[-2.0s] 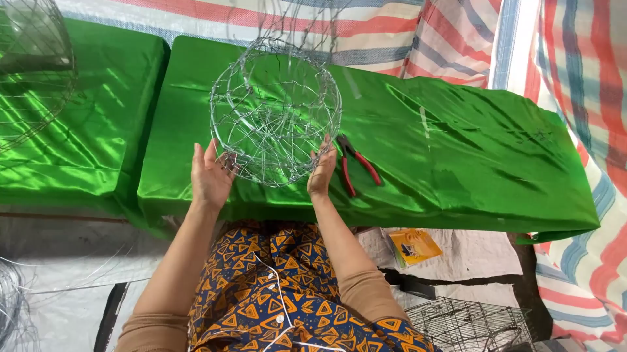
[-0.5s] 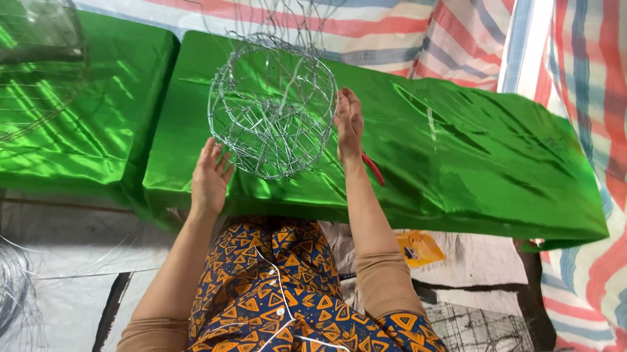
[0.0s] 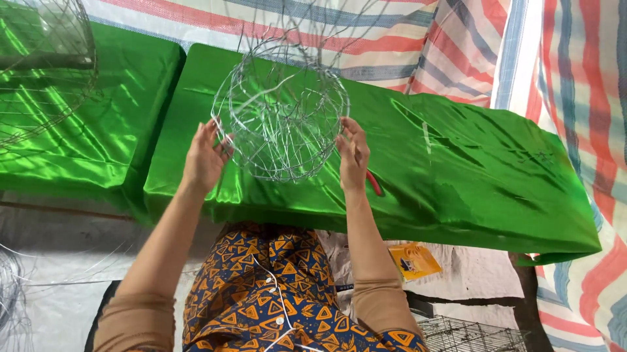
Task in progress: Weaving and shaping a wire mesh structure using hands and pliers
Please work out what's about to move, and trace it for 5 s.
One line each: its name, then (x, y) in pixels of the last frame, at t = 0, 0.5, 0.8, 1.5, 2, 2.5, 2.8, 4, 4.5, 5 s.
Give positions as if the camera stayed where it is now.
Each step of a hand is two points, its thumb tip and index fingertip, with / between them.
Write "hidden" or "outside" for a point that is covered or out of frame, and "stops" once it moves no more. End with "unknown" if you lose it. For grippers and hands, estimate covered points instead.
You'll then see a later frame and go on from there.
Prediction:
left hand: (200, 123)/(215, 117) (201, 81)/(222, 87) (201, 79)/(225, 88) (196, 93)/(198, 87) (211, 122)/(199, 102) (213, 129)/(214, 117) (202, 101)/(213, 92) (241, 101)/(232, 74) (251, 102)/(253, 92) (246, 92)/(244, 81)
right hand: (336, 136)/(343, 118) (327, 174)/(328, 157) (313, 185)/(315, 165) (332, 150)/(341, 130) (334, 125)/(343, 109) (337, 137)/(329, 118) (330, 166)/(322, 144) (287, 144)/(289, 124) (282, 120)/(287, 103) (281, 111)/(282, 102)

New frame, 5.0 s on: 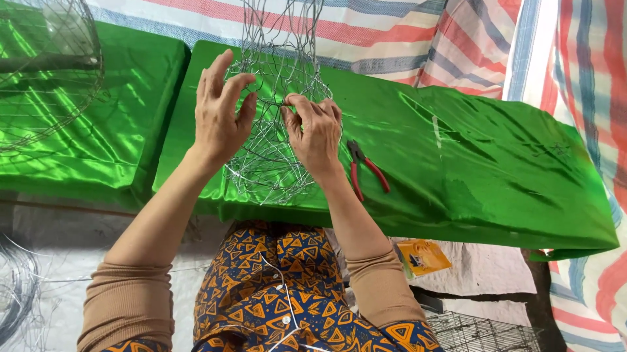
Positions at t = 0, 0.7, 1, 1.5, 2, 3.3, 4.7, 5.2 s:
left hand: (253, 91)/(251, 79) (256, 96)/(259, 91) (264, 103)/(280, 93) (271, 102)/(268, 101) (272, 123)/(271, 105) (278, 115)/(268, 104) (293, 77)/(304, 71) (286, 77)/(294, 80)

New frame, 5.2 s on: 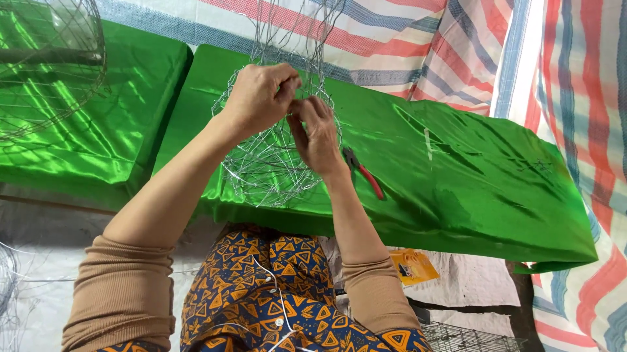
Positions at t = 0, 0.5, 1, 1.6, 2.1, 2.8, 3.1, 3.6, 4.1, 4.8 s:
left hand: (290, 80)/(298, 84) (288, 71)/(287, 72) (283, 71)/(282, 70) (286, 83)/(279, 82) (287, 82)/(277, 83) (281, 98)/(275, 96) (288, 101)/(275, 96) (278, 95)/(276, 94) (280, 100)/(276, 99) (282, 107)/(284, 97)
right hand: (291, 117)/(288, 111) (294, 114)/(298, 96) (292, 111)/(292, 104) (293, 111)/(292, 104) (297, 114)/(296, 99) (301, 117)/(304, 94) (297, 118)/(302, 96) (295, 117)/(300, 98) (294, 117)/(313, 85) (298, 117)/(303, 105)

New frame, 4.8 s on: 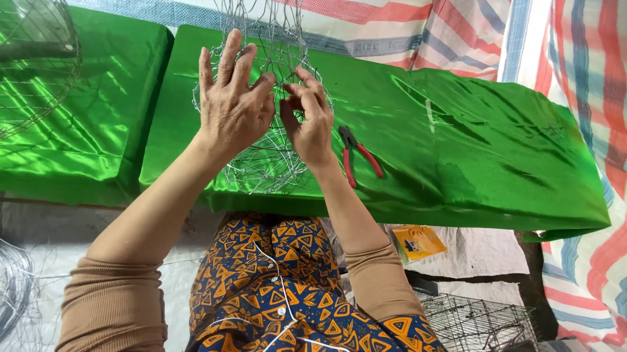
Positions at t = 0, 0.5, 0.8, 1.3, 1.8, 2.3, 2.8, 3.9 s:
vase-shaped woven wire basket: (265, 110) (262, 109) (267, 105) (269, 102) (259, 91) (249, 87) (256, 82) (255, 82)
left hand: (265, 92)/(266, 81) (265, 91)/(270, 72) (268, 89)/(274, 77) (238, 124)/(201, 75) (231, 160)/(196, 124) (229, 156)/(186, 123) (230, 149)/(194, 117) (212, 153)/(188, 112)
right hand: (283, 101)/(287, 88) (280, 105)/(278, 86) (298, 97)/(305, 76) (341, 99)/(352, 78) (334, 121)/(327, 108) (332, 110)/(321, 95) (309, 121)/(322, 101) (330, 136)/(328, 114)

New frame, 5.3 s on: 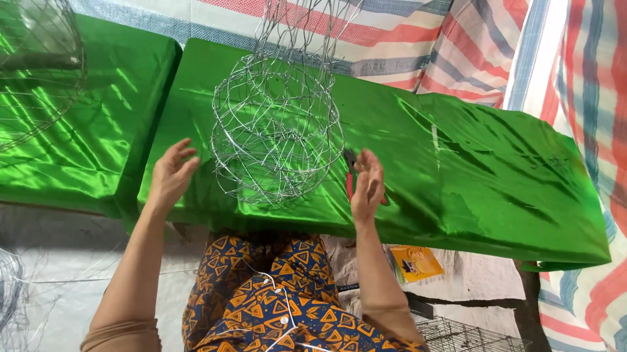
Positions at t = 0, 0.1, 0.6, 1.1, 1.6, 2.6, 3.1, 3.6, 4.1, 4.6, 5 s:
vase-shaped woven wire basket: (278, 127) (278, 127) (272, 125) (274, 129) (284, 129) (283, 130) (267, 134) (273, 136) stops
left hand: (196, 161)/(187, 138) (191, 151)/(177, 128) (257, 174)/(231, 134) (265, 184)/(244, 149) (270, 194)/(235, 150) (240, 186)/(222, 134) (177, 169)/(183, 127) (276, 118)/(276, 102) (307, 92)/(308, 76) (304, 85)/(319, 61) (301, 89)/(314, 70)
right hand: (363, 171)/(367, 151) (361, 163)/(369, 137) (307, 153)/(311, 135) (302, 170)/(306, 157) (318, 163)/(324, 143) (327, 170)/(333, 148) (285, 194)/(290, 173) (278, 201)/(289, 178) (289, 200)/(296, 178) (341, 130)/(344, 108) (343, 88)/(346, 61)

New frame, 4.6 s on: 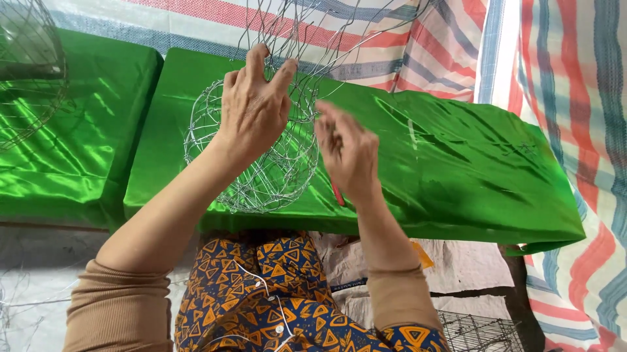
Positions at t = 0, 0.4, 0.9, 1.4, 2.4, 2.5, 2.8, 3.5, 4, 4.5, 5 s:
vase-shaped woven wire basket: (255, 137) (253, 135) (242, 131) (233, 126) (205, 136) (204, 138) (210, 139) (211, 141) (209, 143) (211, 145) (214, 148)
left hand: (279, 84)/(292, 60) (277, 88)/(288, 69) (262, 106)/(260, 58) (233, 112)/(217, 52) (230, 109)/(216, 89) (231, 107)/(221, 90) (237, 119)/(231, 121) (242, 115)/(232, 126) (241, 119)/(231, 124) (253, 121)/(245, 124) (258, 127)/(248, 130)
right hand: (317, 124)/(318, 102) (316, 83)/(316, 56) (288, 125)/(305, 92) (266, 132)/(270, 102) (245, 136)/(248, 113) (246, 137)/(247, 114) (226, 128)/(225, 105) (229, 112)/(231, 111) (226, 121)/(226, 114) (237, 99)/(234, 96) (255, 101)/(247, 93)

